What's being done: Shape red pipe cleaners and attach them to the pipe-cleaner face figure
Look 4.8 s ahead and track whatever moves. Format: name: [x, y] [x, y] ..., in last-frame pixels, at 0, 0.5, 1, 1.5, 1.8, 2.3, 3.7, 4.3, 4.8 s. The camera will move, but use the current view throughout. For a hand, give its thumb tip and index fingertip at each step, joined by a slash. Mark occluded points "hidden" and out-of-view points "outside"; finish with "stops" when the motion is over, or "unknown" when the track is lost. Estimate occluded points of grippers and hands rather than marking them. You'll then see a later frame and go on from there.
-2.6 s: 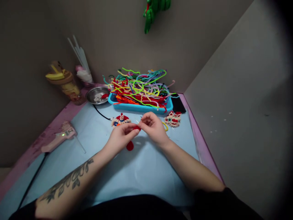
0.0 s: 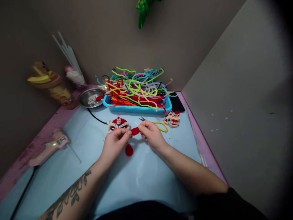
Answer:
red pipe-cleaner teardrop piece: [135, 131] [135, 130] [136, 131] [135, 131] [135, 132] [134, 132] [132, 137] [87, 162] [22, 185]
left hand: [132, 132]/[131, 136] [132, 132]/[131, 135] [133, 133]/[132, 136] [134, 133]/[132, 135] [133, 134]/[132, 137] [132, 135]/[131, 138] [133, 137]/[131, 146] [91, 165]/[98, 161] [25, 185]/[30, 176]
right hand: [138, 126]/[141, 130] [139, 124]/[141, 129] [139, 125]/[141, 128] [138, 125]/[141, 129] [138, 126]/[140, 130] [137, 127]/[139, 131] [134, 131]/[136, 134] [86, 158]/[92, 159] [15, 182]/[26, 182]

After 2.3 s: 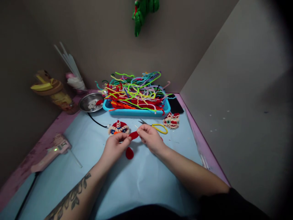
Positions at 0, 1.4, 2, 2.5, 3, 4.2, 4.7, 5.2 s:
red pipe-cleaner teardrop piece: [134, 135] [132, 140] [88, 167] [25, 191] [12, 190] [26, 184] [29, 183] [29, 184]
pink hot glue gun: [53, 152] [53, 152] [53, 152] [53, 152] [53, 152] [65, 154] [62, 164] [63, 164]
left hand: [132, 138]/[132, 141] [133, 141]/[131, 150] [92, 170]/[99, 165] [28, 191]/[33, 182] [6, 195]/[11, 188] [24, 185]/[22, 183] [31, 182]/[24, 182] [32, 182]/[24, 183]
right hand: [137, 130]/[139, 134] [134, 135]/[136, 137] [87, 162]/[93, 164] [18, 188]/[29, 188] [17, 184]/[28, 179] [52, 181]/[60, 166] [47, 187]/[63, 177] [52, 184]/[65, 176]

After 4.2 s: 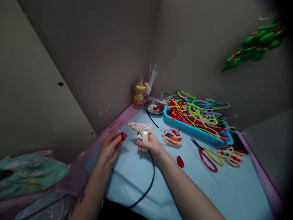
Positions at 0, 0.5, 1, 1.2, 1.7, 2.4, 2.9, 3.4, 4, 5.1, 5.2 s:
red pipe-cleaner teardrop piece: [122, 136] [122, 137] [123, 137] [123, 137] [122, 138] [122, 138] [115, 132] [146, 122] [193, 130] [190, 132] [190, 132]
pink hot glue gun: [143, 131] [143, 136] [142, 136] [142, 136] [142, 136] [142, 136] [128, 128] [131, 127] [135, 126] stops
left hand: [123, 136]/[120, 134] [123, 137]/[120, 135] [124, 137]/[121, 135] [124, 138]/[121, 135] [123, 138]/[121, 135] [124, 138]/[121, 136] [118, 131]/[113, 131] [148, 121]/[141, 119] [194, 129]/[186, 128] [191, 134]/[185, 132] [191, 134]/[185, 133]
right hand: [138, 143]/[138, 136] [137, 145]/[138, 145] [137, 145]/[138, 145] [137, 145]/[139, 146] [137, 146]/[138, 146] [136, 145]/[137, 145] [126, 138]/[127, 132] [146, 127]/[145, 125] [194, 133]/[195, 134] [192, 135]/[197, 133] [192, 135]/[196, 133]

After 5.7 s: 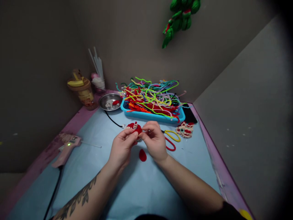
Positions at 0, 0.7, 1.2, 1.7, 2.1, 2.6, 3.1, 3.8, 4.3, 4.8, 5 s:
red pipe-cleaner teardrop piece: [138, 130] [138, 131] [138, 131] [138, 132] [138, 132] [138, 133] [138, 133] [138, 132] [138, 134] [139, 137] [140, 137]
left hand: [139, 132]/[136, 131] [138, 132]/[137, 131] [139, 133]/[137, 131] [139, 133]/[137, 131] [138, 133]/[135, 132] [139, 134]/[136, 133] [139, 134]/[136, 133] [139, 133]/[135, 132] [139, 135]/[136, 134] [140, 138]/[137, 138] [140, 138]/[136, 138]
right hand: [140, 132]/[142, 130] [140, 133]/[142, 130] [140, 134]/[141, 131] [140, 133]/[146, 126] [140, 134]/[147, 125] [140, 134]/[147, 125] [139, 134]/[147, 125] [138, 134]/[144, 124] [139, 136]/[146, 129] [140, 139]/[146, 132] [140, 140]/[146, 134]

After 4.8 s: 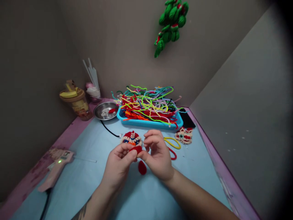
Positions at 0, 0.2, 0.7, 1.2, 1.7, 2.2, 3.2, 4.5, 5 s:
red pipe-cleaner teardrop piece: [137, 150] [137, 150] [138, 150] [138, 150] [135, 143] stops
left hand: [137, 150]/[134, 150] [138, 151]/[134, 150] [138, 151]/[135, 150] [138, 150]/[135, 150] [137, 144]/[131, 141] stops
right hand: [138, 152]/[144, 144] [138, 153]/[144, 146] [138, 154]/[141, 149] [138, 153]/[143, 147] [135, 145]/[142, 135] [136, 145]/[141, 137] [141, 140]/[138, 140] stops

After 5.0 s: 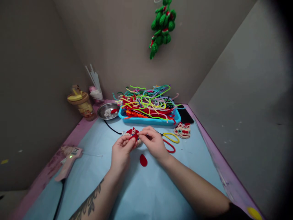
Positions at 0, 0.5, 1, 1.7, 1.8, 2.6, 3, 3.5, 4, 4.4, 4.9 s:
left hand: [136, 138]/[131, 138] [135, 137]/[131, 137] [135, 137]/[130, 137] [136, 138]/[132, 138] [136, 138]/[134, 138] [138, 139]/[135, 137] [140, 141]/[140, 144] [140, 141]/[140, 143] [132, 136]/[132, 135] [122, 132]/[123, 133] [110, 130]/[102, 120]
right hand: [140, 135]/[137, 135] [144, 130]/[147, 138] [137, 139]/[137, 140] [138, 138]/[138, 140] [139, 137]/[139, 139] [139, 136]/[141, 139] [139, 136]/[141, 139] [138, 137]/[141, 140] [138, 139]/[140, 143] [136, 142]/[138, 144] [138, 138]/[142, 143]

